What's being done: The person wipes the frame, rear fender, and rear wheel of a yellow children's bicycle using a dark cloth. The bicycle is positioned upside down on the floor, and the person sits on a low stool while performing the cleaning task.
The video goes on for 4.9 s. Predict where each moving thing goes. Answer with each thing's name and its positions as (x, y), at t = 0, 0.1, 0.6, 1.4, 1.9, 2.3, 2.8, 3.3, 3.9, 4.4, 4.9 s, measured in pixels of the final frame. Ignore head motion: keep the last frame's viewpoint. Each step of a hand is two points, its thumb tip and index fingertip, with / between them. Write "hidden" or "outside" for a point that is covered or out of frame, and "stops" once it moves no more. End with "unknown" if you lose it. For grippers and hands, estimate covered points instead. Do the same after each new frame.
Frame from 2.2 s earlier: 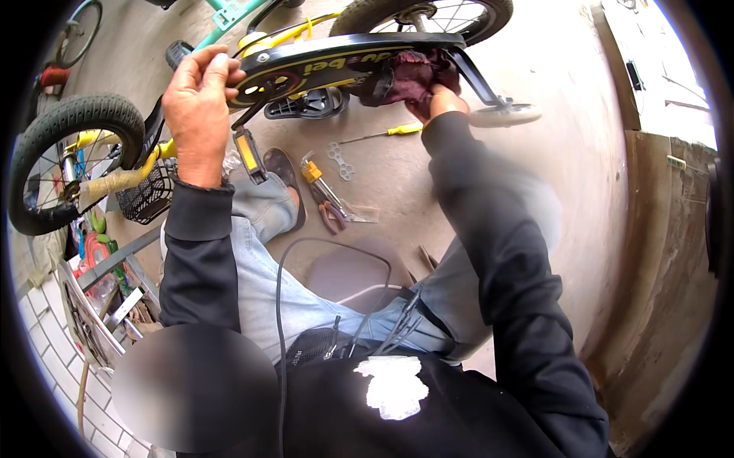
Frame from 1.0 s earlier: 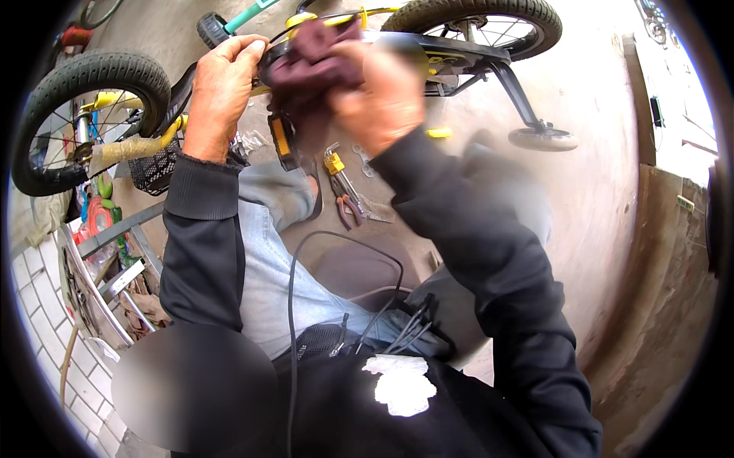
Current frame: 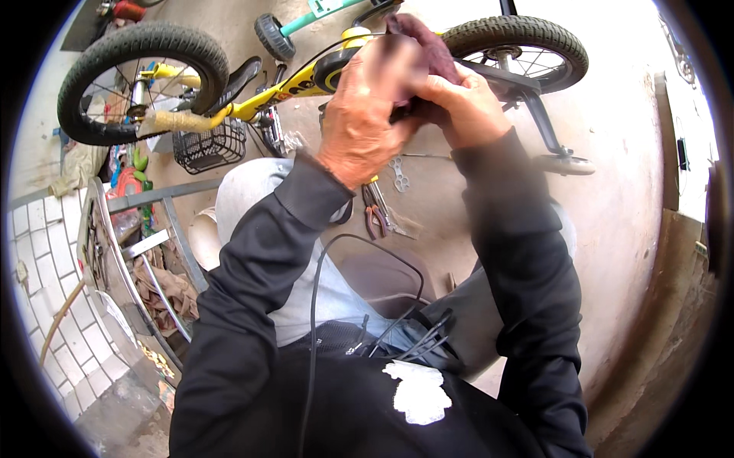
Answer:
dark maroon cloth: (417, 55) (401, 56) (303, 105) (447, 64) (541, 92) (543, 109) (445, 89) (474, 153) (535, 93) (492, 118) (480, 107)
left hand: (415, 109)/(414, 43) (389, 87)/(386, 43) (293, 94)/(286, 93) (436, 81)/(448, 60) (537, 89)/(536, 76) (543, 97)/(545, 93) (437, 93)/(435, 73) (390, 48)/(383, 33) (370, 40)/(350, 41) (373, 43)/(354, 43) (381, 46)/(360, 41)
right hand: (415, 74)/(401, 49) (422, 61)/(405, 55) (454, 69)/(445, 76) (402, 155)/(415, 152) (359, 217)/(360, 214) (373, 186)/(367, 184) (475, 103)/(460, 99) (501, 145)/(500, 142) (546, 90)/(541, 84) (524, 108)/(517, 103) (501, 107)/(502, 105)

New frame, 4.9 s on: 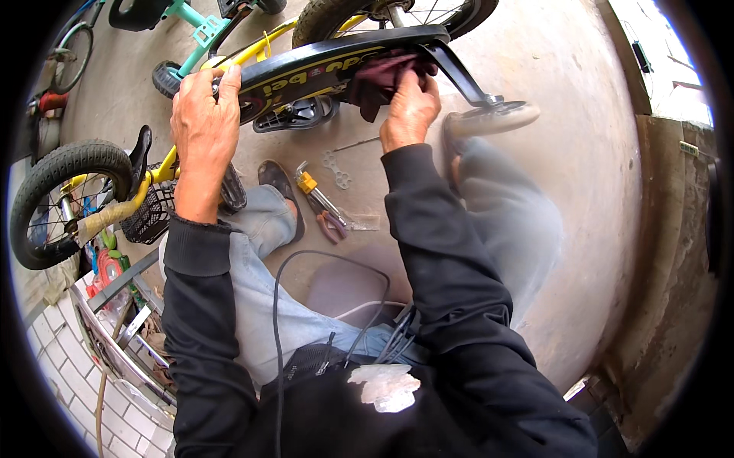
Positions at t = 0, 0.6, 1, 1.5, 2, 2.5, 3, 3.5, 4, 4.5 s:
dark maroon cloth: (384, 78) (396, 89) (277, 150) (339, 92) (354, 100) (342, 110) (311, 160) (291, 93) (254, 136) (181, 160)
left hand: (236, 70)/(220, 72) (228, 67)/(214, 72) (232, 67)/(218, 72) (244, 66)/(225, 68) (246, 66)/(229, 71) (281, 121)/(242, 91) (317, 177)/(328, 169) (297, 91)/(284, 94) (232, 143)/(249, 136) (193, 173)/(199, 151)
right hand: (407, 69)/(409, 65) (423, 99)/(428, 95) (300, 128)/(298, 111) (332, 86)/(356, 74) (377, 84)/(386, 73) (349, 99)/(353, 87) (330, 198)/(341, 177) (325, 179)/(342, 167) (321, 181)/(343, 170) (327, 169)/(343, 160)

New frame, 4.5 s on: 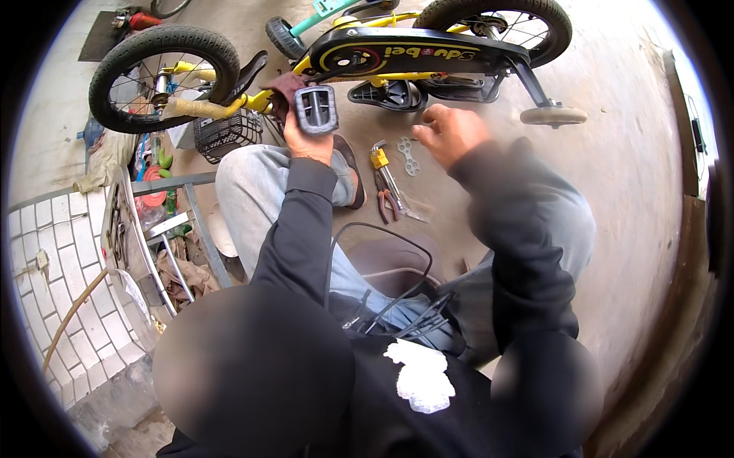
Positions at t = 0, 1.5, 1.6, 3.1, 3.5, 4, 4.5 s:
dark maroon cloth: (284, 92) (323, 67) (319, 58) (491, 62) (507, 52) (438, 60) (405, 100)
left hand: (291, 106)/(303, 90) (329, 66)/(314, 64) (316, 59)/(294, 60) (478, 65)/(492, 47) (497, 62)/(513, 53) (419, 58)/(435, 41) (383, 97)/(379, 72)
right hand: (418, 128)/(430, 128) (412, 131)/(427, 128) (412, 133)/(427, 131) (422, 132)/(436, 129) (424, 133)/(431, 130) (433, 127)/(445, 123) (438, 91)/(467, 73)

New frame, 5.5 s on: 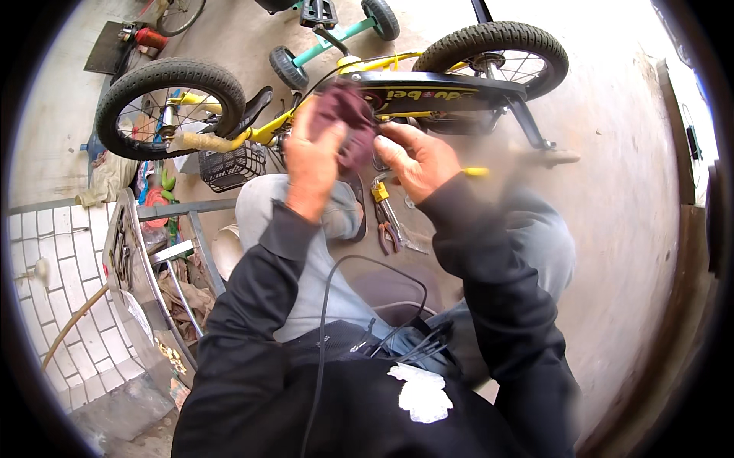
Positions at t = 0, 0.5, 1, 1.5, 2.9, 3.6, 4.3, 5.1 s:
dark maroon cloth: (345, 120) (323, 80) (309, 112) (312, 89) (357, 128) (407, 127) (412, 120) (344, 116)
left hand: (340, 122)/(318, 95) (318, 88)/(311, 61) (305, 102)/(299, 83) (307, 109)/(308, 78) (345, 115)/(349, 112) (404, 135)/(400, 108) (399, 131)/(386, 119) (352, 119)/(338, 108)
right hand: (384, 142)/(385, 136) (402, 153)/(409, 151) (407, 158)/(415, 160) (410, 162)/(420, 163) (407, 177)/(421, 176) (408, 166)/(423, 161) (422, 129)/(425, 114) (358, 153)/(366, 135)

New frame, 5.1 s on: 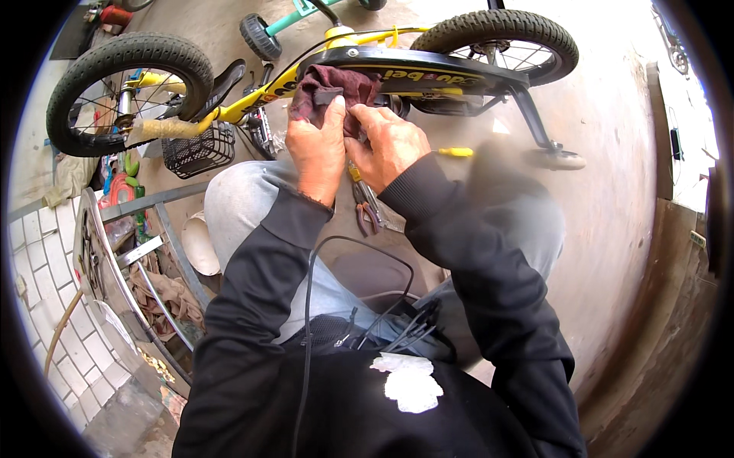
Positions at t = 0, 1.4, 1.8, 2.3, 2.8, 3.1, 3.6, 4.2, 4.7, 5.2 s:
dark maroon cloth: (333, 94) (466, 91) (385, 96) (416, 97) (492, 67) (465, 63) (493, 74) (362, 39) (433, 62) (562, 91)
left hand: (341, 98)/(324, 84) (471, 104)/(454, 86) (393, 95)/(388, 88) (426, 98)/(426, 96) (309, 40)/(309, 44) (325, 47)/(320, 59) (323, 43)/(322, 61) (313, 44)/(316, 60) (315, 43)/(315, 59) (305, 37)/(308, 56)
right hand: (349, 139)/(358, 118) (413, 156)/(422, 152) (408, 148)/(418, 135) (413, 128)/(435, 85) (486, 75)/(507, 51) (455, 75)/(466, 55) (497, 74)/(507, 66) (361, 75)/(346, 37) (448, 93)/(438, 71) (588, 108)/(578, 91)

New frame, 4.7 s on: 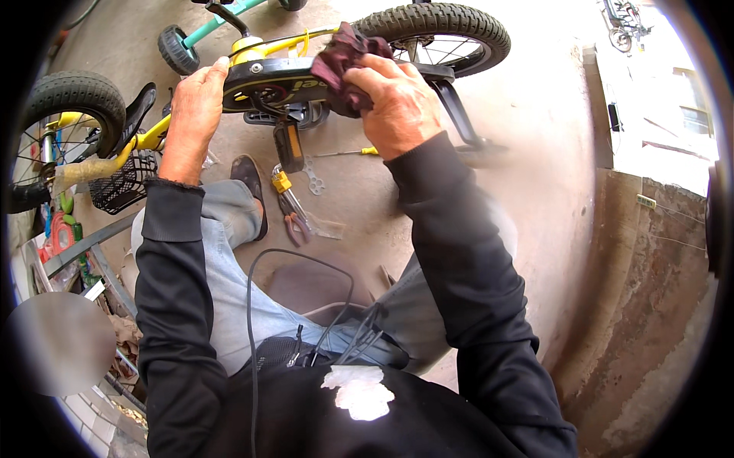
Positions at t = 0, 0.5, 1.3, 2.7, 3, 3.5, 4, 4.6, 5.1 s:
dark maroon cloth: (347, 66) (492, 82) (443, 91) (441, 86) (426, 101) (442, 83) (451, 110) (472, 88) (442, 83)
left hand: (223, 58)/(226, 73) (214, 52)/(219, 71) (194, 60)/(203, 75) (184, 66)/(196, 76) (181, 65)/(191, 73) (181, 62)/(192, 72) (201, 60)/(198, 69) (399, 30)/outside (390, 32)/(377, 3)
right hand: (364, 97)/(353, 75) (520, 97)/(508, 81) (445, 76)/(439, 75) (434, 74)/(438, 71) (433, 95)/(429, 92) (441, 86)/(443, 74) (464, 118)/(460, 109) (480, 84)/(480, 79) (445, 71)/(443, 79)

